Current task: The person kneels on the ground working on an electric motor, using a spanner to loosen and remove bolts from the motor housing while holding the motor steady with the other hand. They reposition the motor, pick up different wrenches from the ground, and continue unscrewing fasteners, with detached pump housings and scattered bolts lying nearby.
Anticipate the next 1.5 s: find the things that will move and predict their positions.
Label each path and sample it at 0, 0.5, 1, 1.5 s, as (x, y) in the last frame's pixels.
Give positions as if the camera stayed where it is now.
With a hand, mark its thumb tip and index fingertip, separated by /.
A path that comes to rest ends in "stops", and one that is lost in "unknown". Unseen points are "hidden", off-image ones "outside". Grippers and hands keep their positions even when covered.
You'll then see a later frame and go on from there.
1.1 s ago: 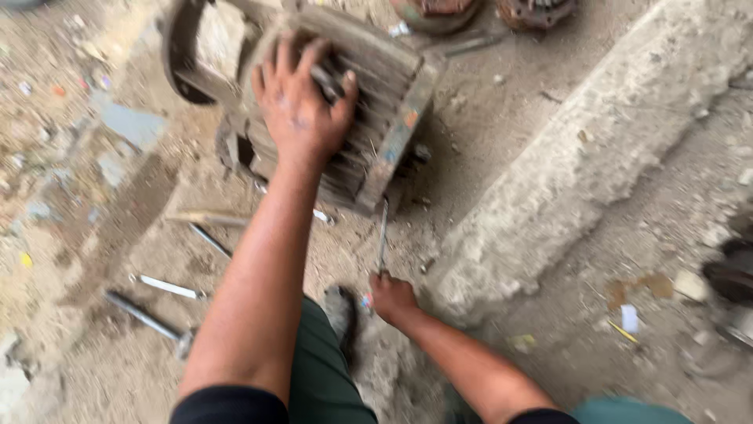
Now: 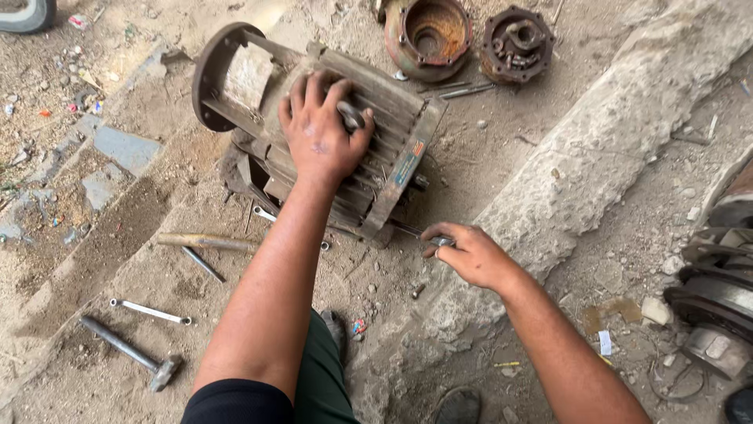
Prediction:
silver steel spanner: (419, 236) (415, 209) (397, 253) (374, 260)
right hand: (442, 250)/(427, 236) (438, 207)/(426, 208) (395, 269)/(393, 268) (350, 304)/(354, 302)

